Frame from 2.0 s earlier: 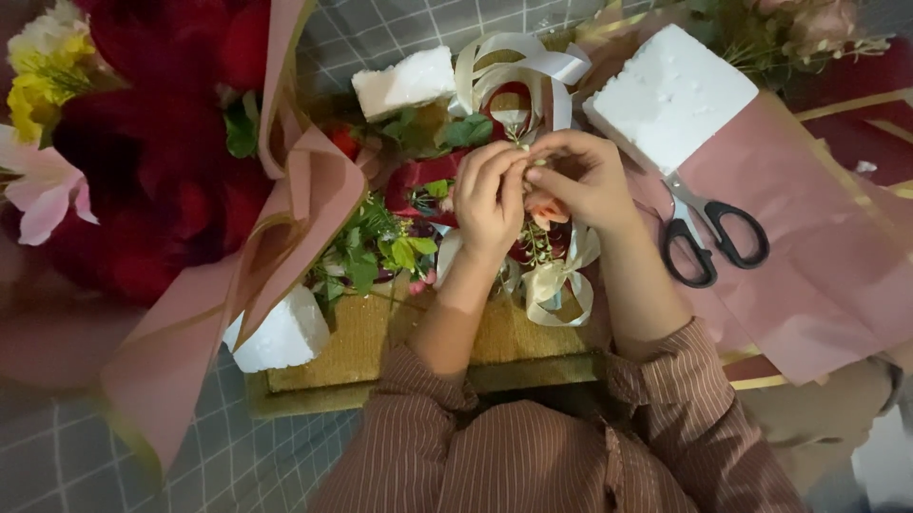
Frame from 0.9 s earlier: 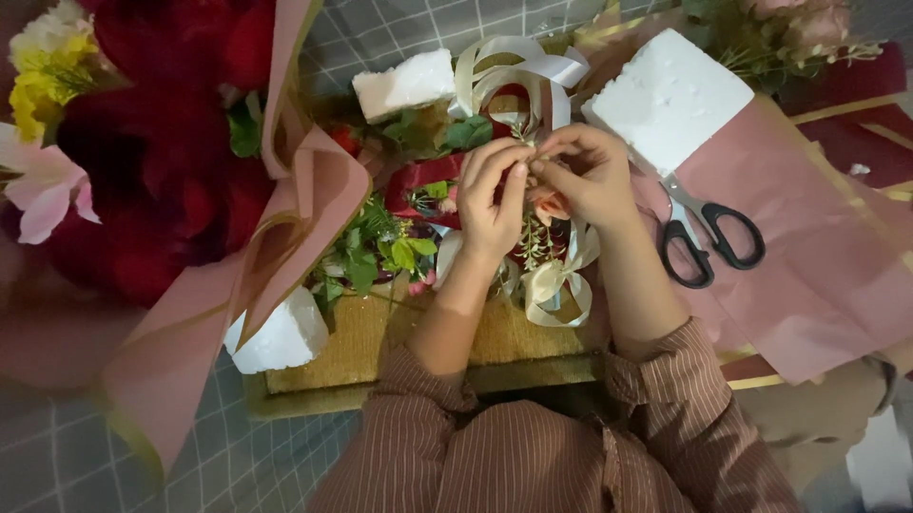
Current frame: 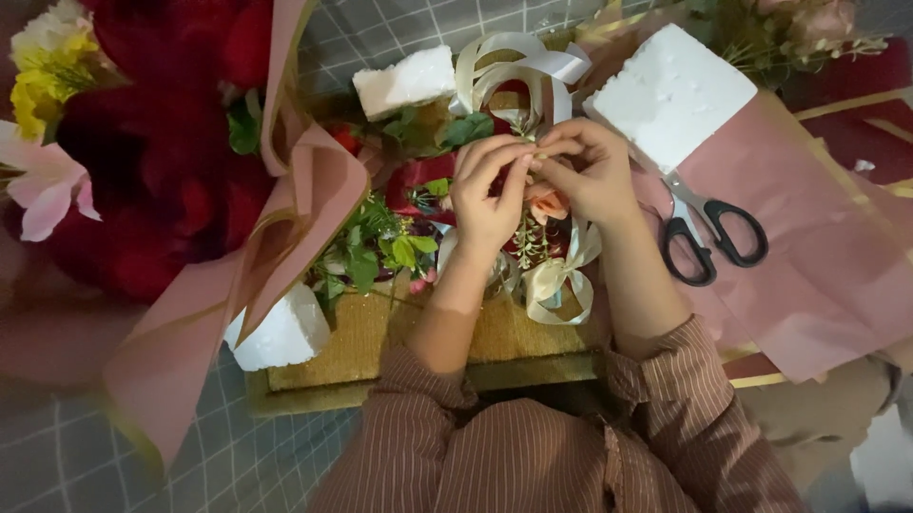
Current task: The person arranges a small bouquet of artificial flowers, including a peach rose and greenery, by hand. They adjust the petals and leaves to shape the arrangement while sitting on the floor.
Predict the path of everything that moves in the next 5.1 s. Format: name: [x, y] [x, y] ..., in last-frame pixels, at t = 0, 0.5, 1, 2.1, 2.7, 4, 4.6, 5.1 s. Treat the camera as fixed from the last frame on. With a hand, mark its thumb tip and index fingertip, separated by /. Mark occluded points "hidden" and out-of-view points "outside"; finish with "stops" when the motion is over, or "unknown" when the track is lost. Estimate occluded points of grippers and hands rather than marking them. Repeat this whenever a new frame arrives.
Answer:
left hand: [526, 153]/[534, 146] [510, 152]/[525, 154] [533, 157]/[534, 151] [516, 155]/[519, 137] [535, 159]/[519, 132] [528, 155]/[532, 151] [506, 159]/[518, 142] [527, 157]/[533, 143]
right hand: [531, 159]/[540, 143] [521, 168]/[532, 148] [536, 153]/[553, 135] [537, 150]/[557, 140] [538, 159]/[556, 139] [533, 166]/[560, 145] [529, 166]/[553, 143] [534, 166]/[550, 147]

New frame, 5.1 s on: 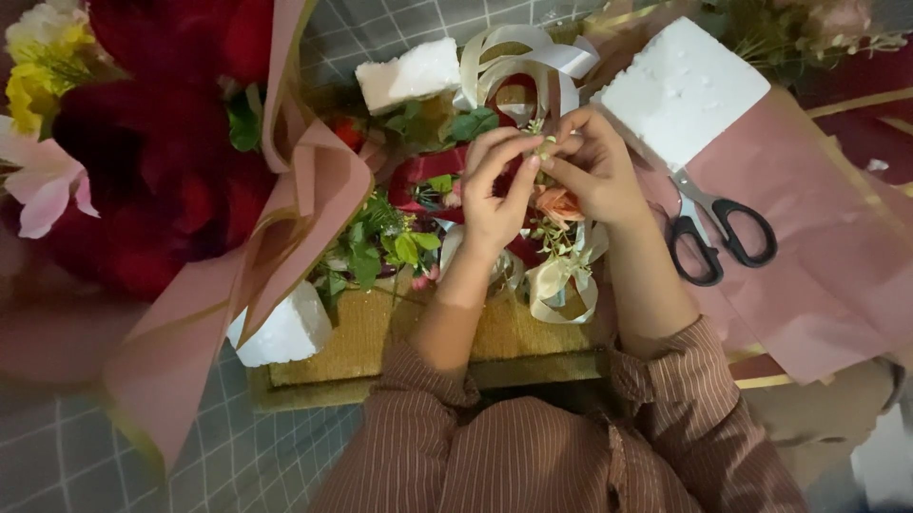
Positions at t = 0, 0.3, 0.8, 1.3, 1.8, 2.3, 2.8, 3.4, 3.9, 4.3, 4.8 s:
peach rose with greenery sprigs: [556, 202] [556, 204] [555, 204] [590, 162] [525, 107] [521, 111] [542, 136] [564, 141] [539, 156] [552, 168] [559, 144]
left hand: [533, 152]/[539, 137] [521, 149]/[534, 140] [502, 145]/[527, 136] [553, 173]/[563, 152] [509, 145]/[521, 137] [510, 136]/[521, 135] [525, 157]/[535, 138] [535, 167]/[548, 156] [528, 173]/[516, 137] [531, 179]/[524, 138] [542, 160]/[530, 129]
right hand: [540, 161]/[556, 141] [535, 166]/[553, 144] [535, 167]/[554, 146] [592, 118]/[620, 104] [561, 145]/[585, 124] [565, 142]/[596, 126] [521, 185]/[553, 107] [535, 139]/[555, 124] [541, 136]/[537, 139] [555, 148]/[557, 171] [549, 152]/[563, 111]

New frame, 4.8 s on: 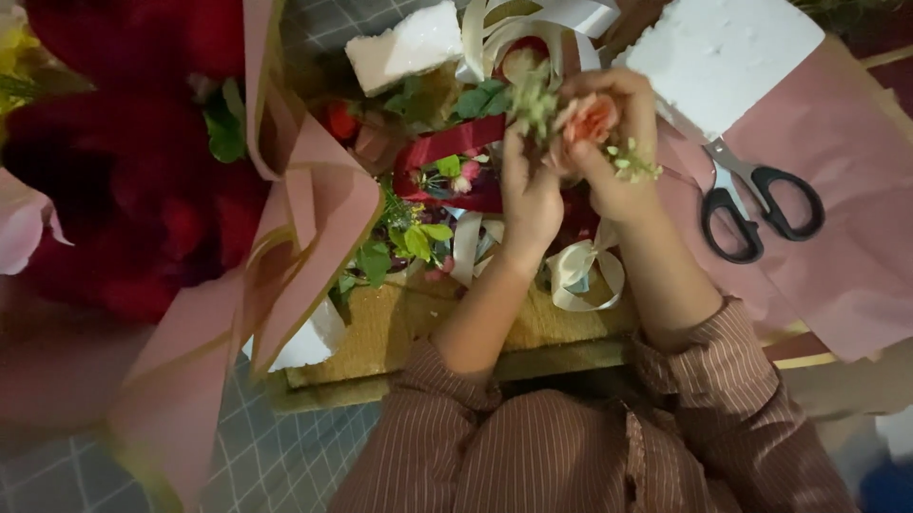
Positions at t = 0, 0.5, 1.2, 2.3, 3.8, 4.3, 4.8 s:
peach rose with greenery sprigs: [583, 124] [573, 127] [555, 138] [552, 137] [574, 108] [572, 116] [566, 121]
left hand: [562, 142]/[547, 106] [557, 147]/[563, 108] [557, 151]/[556, 117] [558, 146]/[555, 127] [506, 135]/[542, 118] [577, 151]/[544, 106] [543, 143]/[542, 118]
right hand: [575, 137]/[590, 88] [551, 166]/[600, 48] [629, 77]/[619, 79] [566, 133]/[565, 103] [597, 99]/[604, 90] [592, 102]/[599, 99] [578, 120]/[577, 102]

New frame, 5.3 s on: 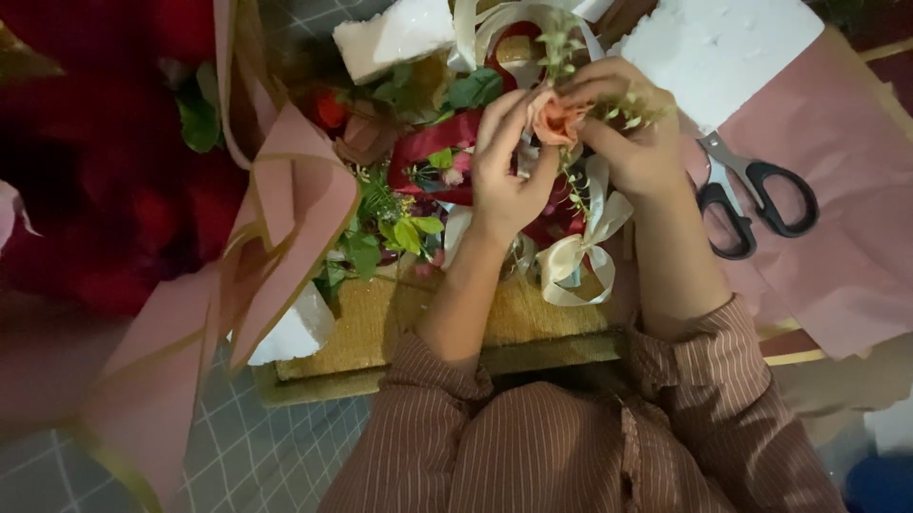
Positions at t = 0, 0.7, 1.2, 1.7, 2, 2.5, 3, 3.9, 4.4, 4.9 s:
left hand: [548, 135]/[543, 90] [545, 127]/[529, 90] [545, 130]/[534, 87] [553, 132]/[555, 87] [559, 128]/[550, 91] [547, 127]/[541, 113] [548, 129]/[541, 113] [532, 124]/[543, 91] [539, 125]/[540, 98] [538, 126]/[537, 106]
right hand: [576, 113]/[567, 99] [575, 105]/[587, 93] [579, 118]/[565, 93] [588, 120]/[575, 111] [588, 104]/[594, 82] [566, 116]/[562, 97] [559, 113]/[563, 95] [567, 116]/[558, 105] [560, 129]/[563, 83] [558, 125]/[556, 88]

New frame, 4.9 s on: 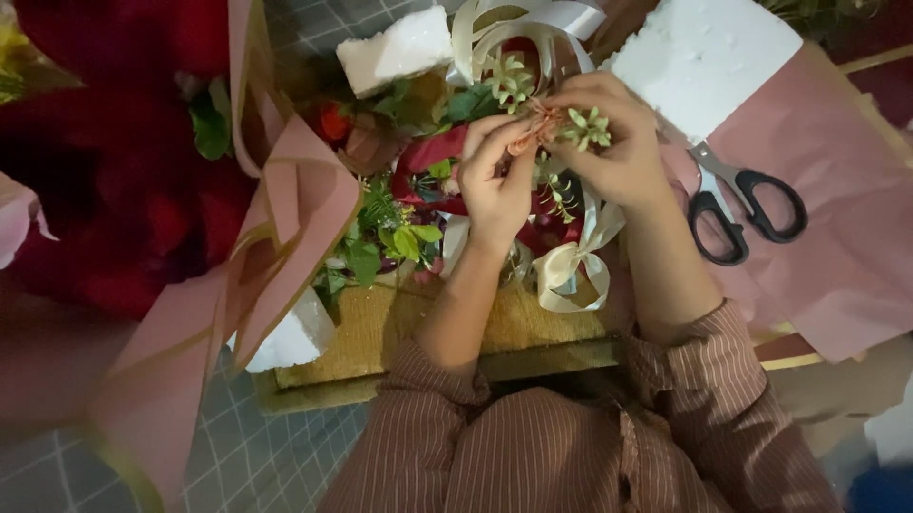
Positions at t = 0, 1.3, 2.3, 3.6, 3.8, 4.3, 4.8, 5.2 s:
peach rose with greenery sprigs: [539, 124] [538, 125] [549, 131] [557, 138] [553, 137] [558, 129] [548, 121] [551, 117]
left hand: [533, 137]/[532, 118] [525, 145]/[536, 116] [549, 157]/[533, 116] [544, 152]/[541, 97] [543, 146]/[546, 107] [542, 142]/[539, 111] [537, 143]/[528, 107] [534, 149]/[528, 95]
right hand: [551, 136]/[549, 101] [549, 125]/[565, 87] [565, 127]/[563, 117] [573, 123]/[553, 116] [573, 130]/[552, 112] [604, 77]/[605, 111] [561, 131]/[543, 88] [544, 131]/[549, 84]

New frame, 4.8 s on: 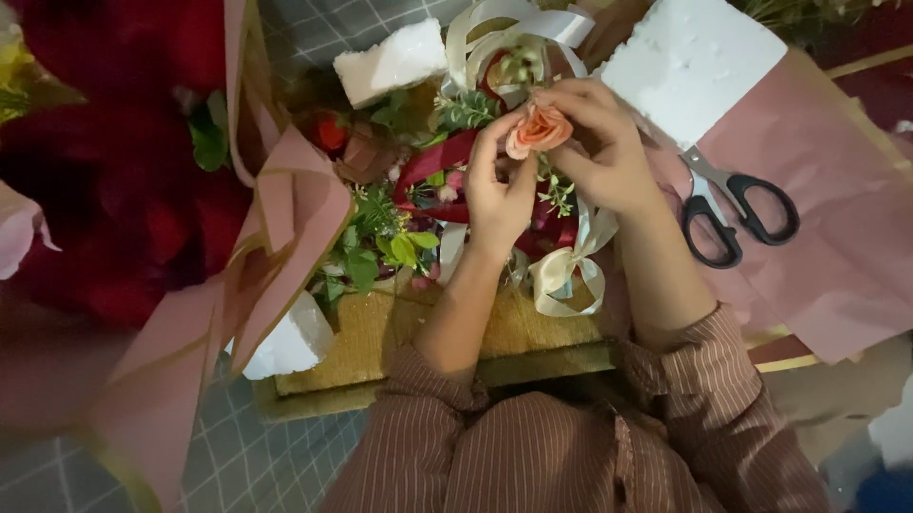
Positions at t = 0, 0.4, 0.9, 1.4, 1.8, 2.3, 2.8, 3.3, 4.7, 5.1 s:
peach rose with greenery sprigs: [541, 130] [544, 126] [537, 123] [539, 130] [543, 128] [560, 135] [548, 132] [545, 131] [544, 138] [540, 138]
left hand: [531, 151]/[522, 116] [528, 157]/[522, 105] [518, 145]/[509, 107] [520, 149]/[521, 118] [530, 157]/[524, 115] [545, 161]/[536, 124] [533, 159]/[519, 121] [543, 147]/[524, 118] [536, 153]/[538, 104] [535, 153]/[526, 97]
right hand: [555, 139]/[535, 97] [537, 139]/[540, 94] [559, 127]/[543, 96] [548, 122]/[551, 112] [543, 133]/[552, 108] [557, 137]/[570, 118] [548, 160]/[551, 112] [555, 136]/[558, 112] [544, 139]/[540, 128] [545, 142]/[537, 124]

